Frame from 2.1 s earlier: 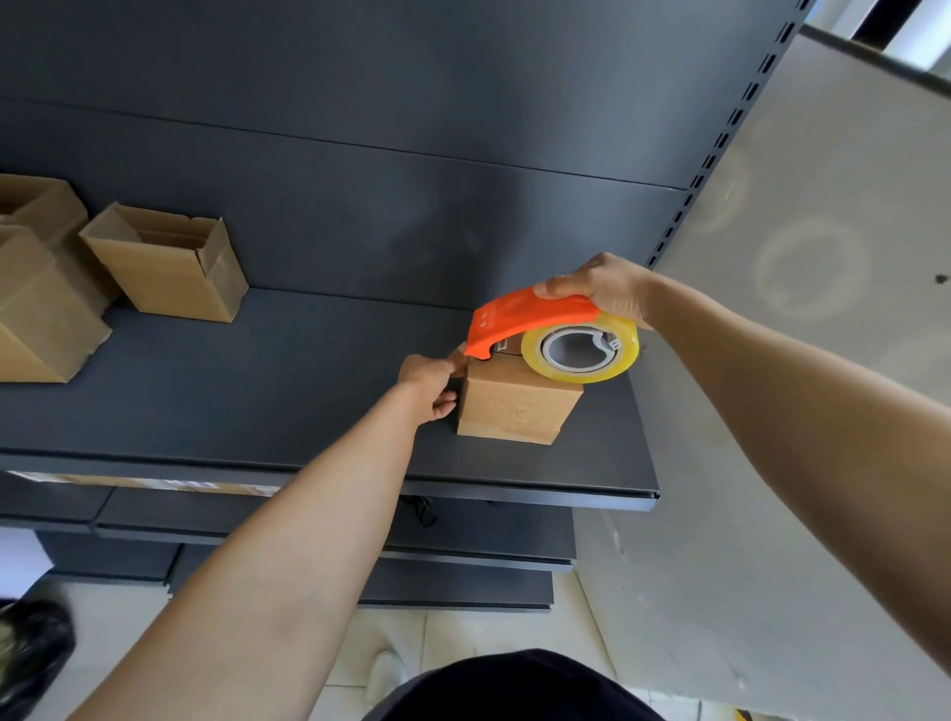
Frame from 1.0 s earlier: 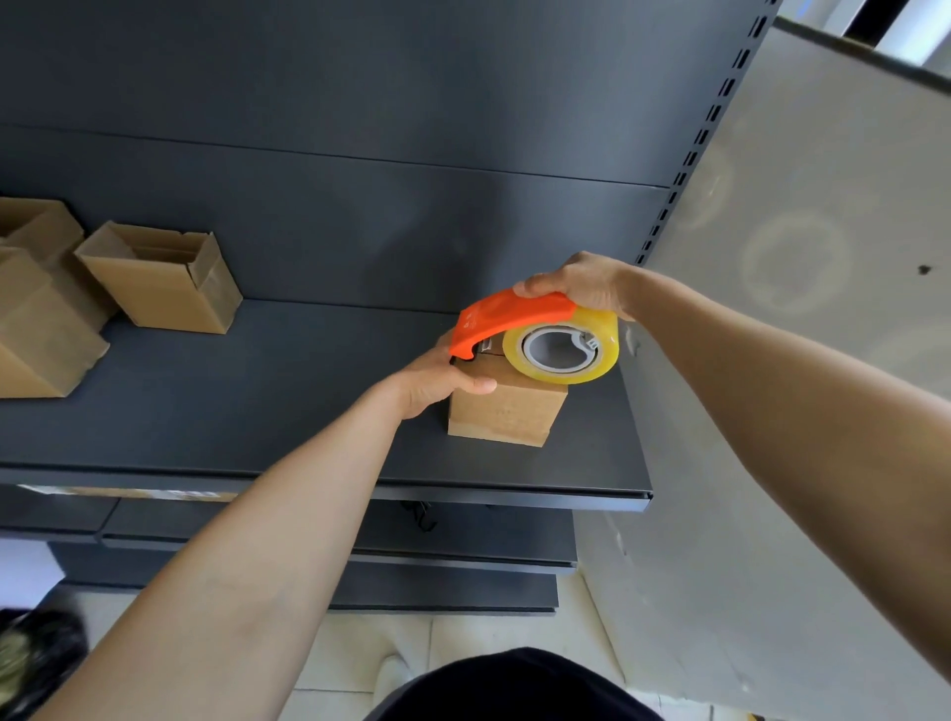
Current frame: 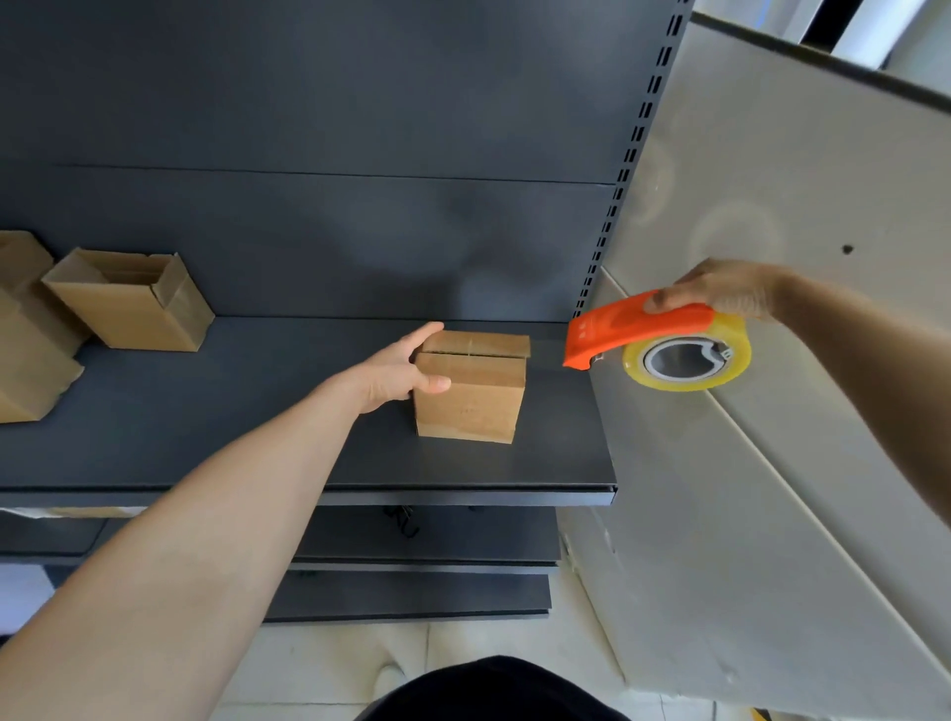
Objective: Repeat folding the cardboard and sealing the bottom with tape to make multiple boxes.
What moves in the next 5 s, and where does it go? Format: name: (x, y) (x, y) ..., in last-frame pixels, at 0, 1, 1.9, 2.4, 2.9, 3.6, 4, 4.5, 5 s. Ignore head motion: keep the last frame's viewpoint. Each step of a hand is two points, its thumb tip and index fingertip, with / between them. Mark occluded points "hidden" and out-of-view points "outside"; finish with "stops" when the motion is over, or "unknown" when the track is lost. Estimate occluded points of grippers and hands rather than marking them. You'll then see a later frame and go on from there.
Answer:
orange tape dispenser with yellow tape roll: (660, 340) (619, 372) (622, 374) (620, 391) (587, 390) (564, 388) (580, 372) stops
small brown cardboard box: (473, 387) (487, 393) (455, 385) (454, 385) (451, 383) (458, 382) (457, 382) (452, 359) (409, 363)
left hand: (449, 387)/(447, 326) (460, 348)/(459, 359) (526, 344)/(472, 319) (529, 355)/(471, 312) (518, 357)/(467, 310) (464, 336)/(460, 304) (448, 331)/(413, 335) (398, 341)/(409, 319) (342, 385)/(353, 352)
right hand: (638, 306)/(663, 324) (595, 340)/(618, 349) (624, 345)/(641, 365) (612, 364)/(633, 371) (554, 372)/(564, 365) (525, 330)/(536, 355) (500, 350)/(508, 360) (504, 317)/(501, 334) (468, 313)/(449, 353)

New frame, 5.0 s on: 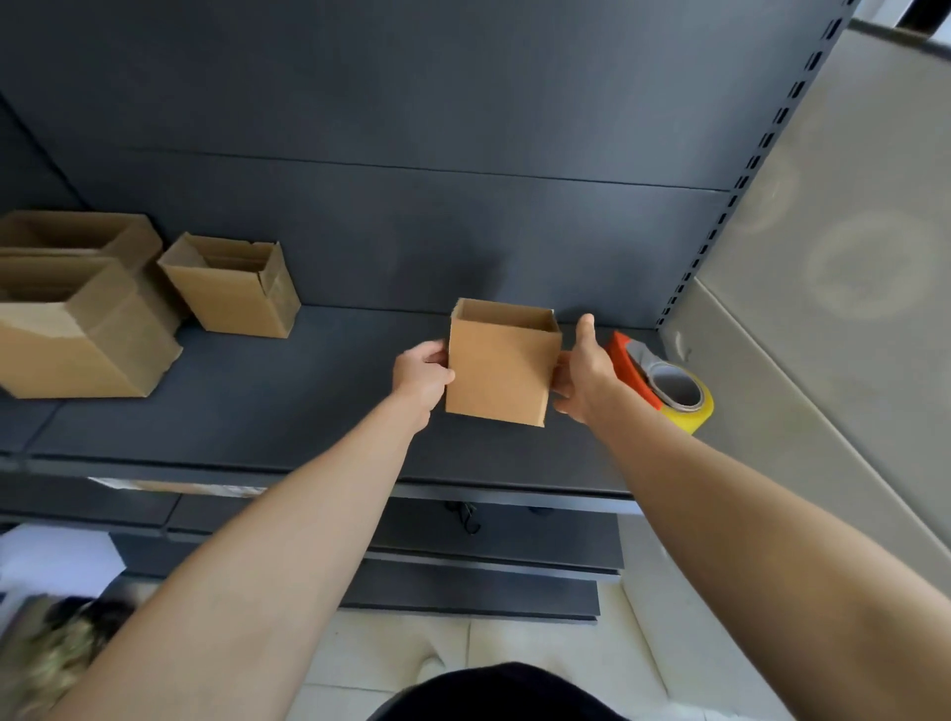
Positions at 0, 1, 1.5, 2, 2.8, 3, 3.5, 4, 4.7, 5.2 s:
small brown cardboard box: (502, 363) (226, 342) (207, 331) stops
left hand: (446, 382)/(454, 349) (139, 340)/(154, 340) (130, 337)/(138, 333) (103, 230)/(100, 179) unknown
right hand: (578, 317)/(547, 355) (262, 302)/(251, 338) (238, 294)/(255, 323) (207, 278)/(215, 213) unknown

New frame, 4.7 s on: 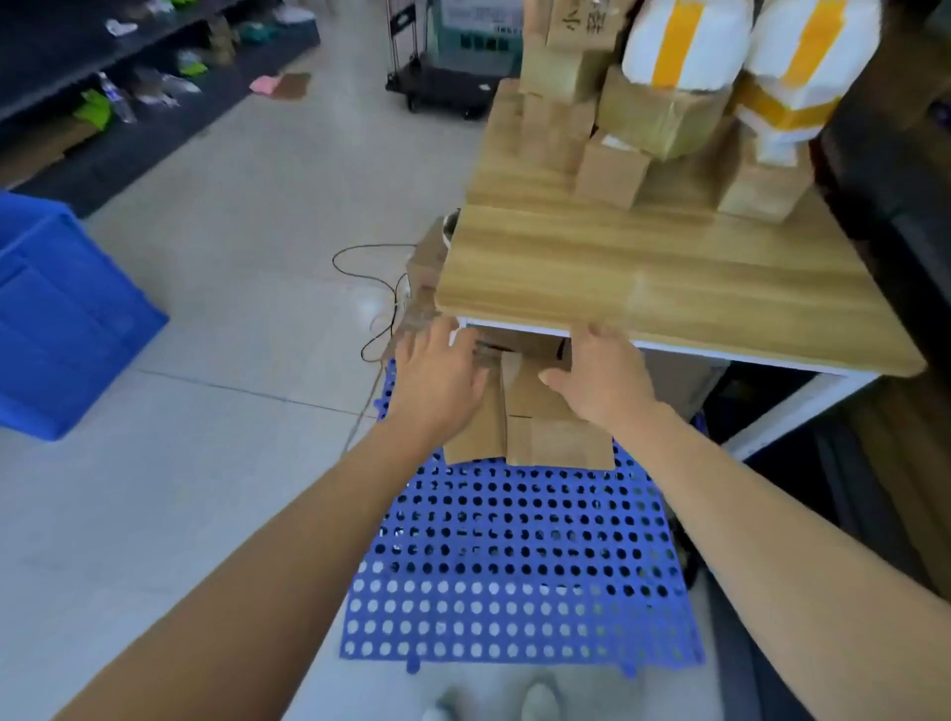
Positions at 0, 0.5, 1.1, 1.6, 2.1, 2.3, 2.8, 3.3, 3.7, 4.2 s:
brown cardboard box blank with flaps: (556, 416) (550, 411) (558, 405) (650, 381) outside hidden hidden hidden hidden hidden
flattened brown cardboard box: (475, 422) (471, 408) (483, 405) (552, 402) outside outside hidden hidden hidden hidden
left hand: (476, 362)/(471, 328) (470, 439)/(442, 427) (481, 424)/(469, 427) (532, 388)/(510, 384) outside outside unknown
right hand: (541, 365)/(571, 321) (558, 431)/(597, 424) (589, 434)/(596, 435) (706, 413)/(705, 408) outside unknown

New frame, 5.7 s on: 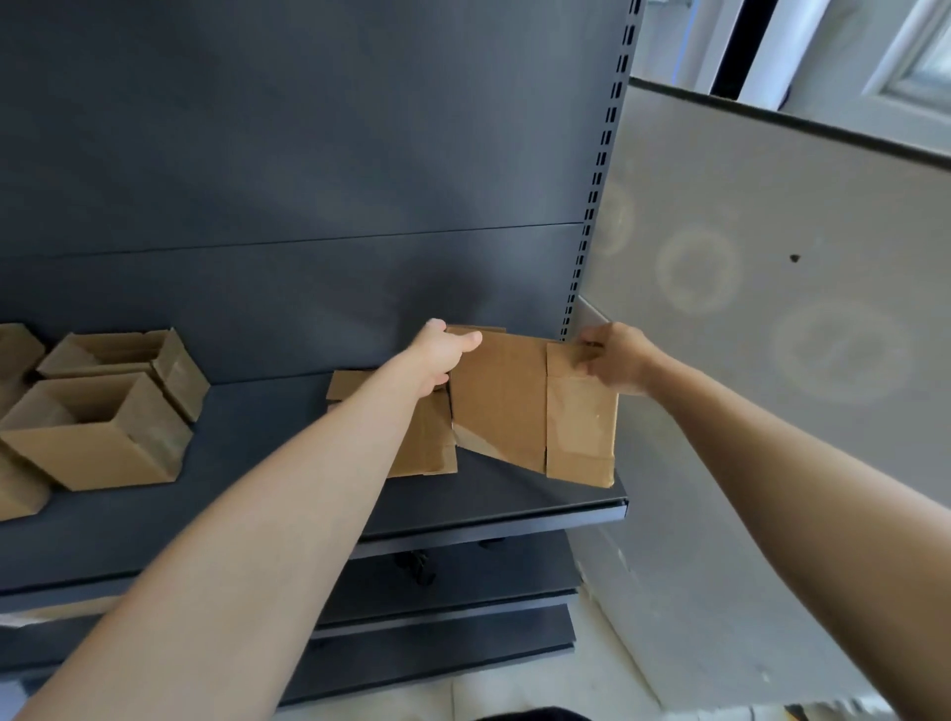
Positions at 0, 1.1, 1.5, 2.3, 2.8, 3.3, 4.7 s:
brown cardboard box blank with flaps: (532, 404) (441, 408) (444, 410) (452, 414) (458, 419) (461, 416) (464, 436)
left hand: (477, 335)/(440, 323) (393, 361)/(363, 360) (398, 371)/(375, 373) (381, 380)/(370, 375) (403, 404)/(397, 384) (410, 400)/(401, 373) (423, 400)/(414, 385)
right hand: (590, 362)/(579, 360) (475, 353)/(491, 358) (484, 350)/(509, 350) (484, 382)/(480, 347) (470, 372)/(492, 375) (473, 352)/(502, 371) (477, 368)/(508, 390)

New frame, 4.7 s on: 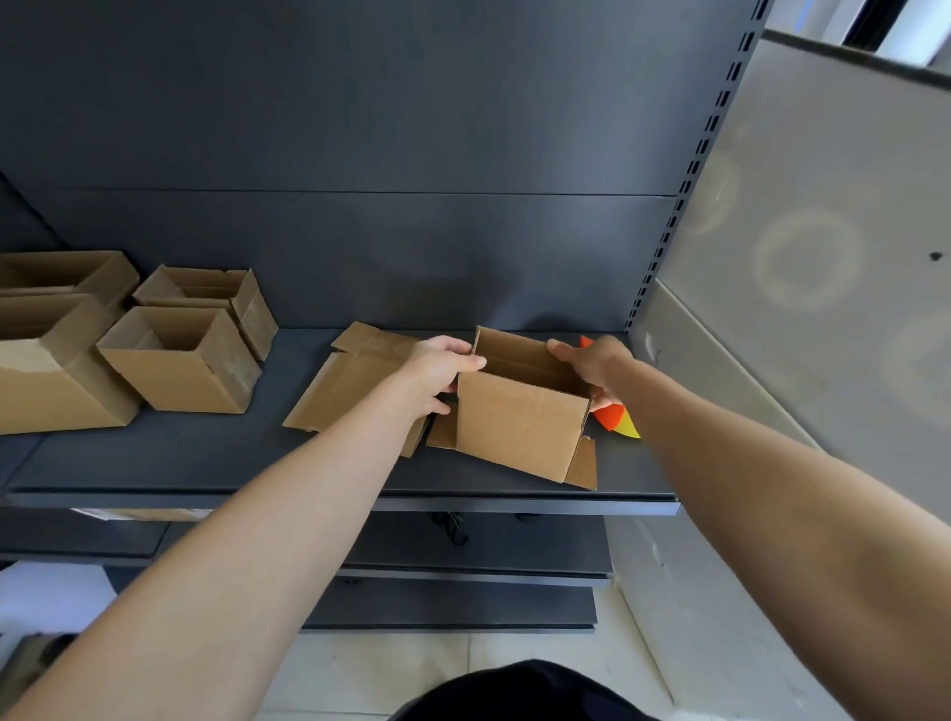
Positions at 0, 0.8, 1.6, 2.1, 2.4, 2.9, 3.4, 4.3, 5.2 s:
orange tape dispenser with yellow tape roll: (612, 407) (612, 407) (612, 407) (612, 407) (612, 407) (612, 407) (612, 407) (618, 304) (560, 363)
left hand: (485, 367)/(476, 351) (474, 403)/(486, 362) (514, 390)/(499, 375) (503, 410)/(505, 385) (503, 396)/(492, 374) (504, 401)/(499, 367) (515, 390)/(513, 386) (515, 391)/(514, 384) (504, 359)/(504, 358)
right hand: (543, 341)/(571, 368) (585, 342)/(568, 359) (555, 387)/(568, 384) (575, 340)/(567, 364) (566, 355)/(574, 365) (563, 383)/(562, 375) (560, 385)/(562, 372) (612, 270)/(612, 302) (575, 315)/(580, 344)

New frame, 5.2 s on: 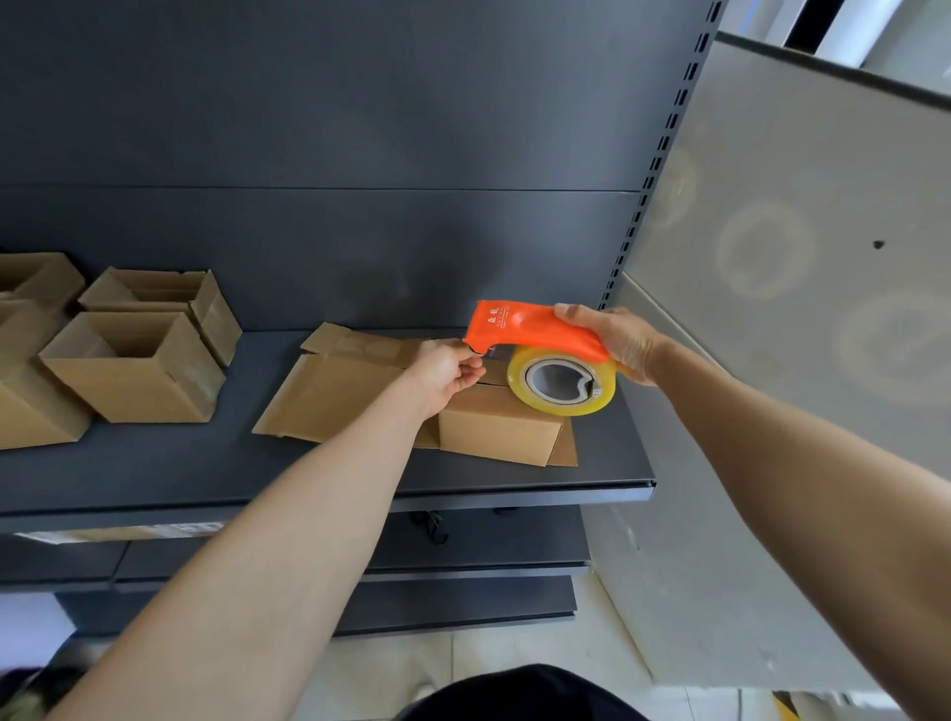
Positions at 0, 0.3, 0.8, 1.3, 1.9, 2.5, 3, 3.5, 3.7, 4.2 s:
orange tape dispenser with yellow tape roll: (544, 355) (544, 359) (516, 361) (525, 366) (517, 365) (517, 361) (517, 363) (521, 363) (528, 364) (669, 370)
brown cardboard box blank with flaps: (499, 416) (500, 416) (496, 419) (516, 421) (517, 422) (518, 420) (516, 422) (517, 421) (517, 421) (519, 409)
left hand: (480, 355)/(480, 354) (463, 360)/(467, 359) (431, 355)/(424, 371) (448, 377)/(442, 384) (454, 401)/(455, 410) (453, 386)/(445, 401) (499, 412)/(476, 370) (501, 409)/(479, 371) (500, 411)/(478, 354) (499, 413)/(487, 349)
right hand: (549, 309)/(555, 338) (533, 318)/(547, 345) (507, 316)/(527, 340) (510, 325)/(537, 342) (501, 323)/(534, 345) (503, 317)/(531, 339) (505, 316)/(529, 337) (507, 315)/(530, 333) (515, 320)/(536, 334) (654, 339)/(676, 356)

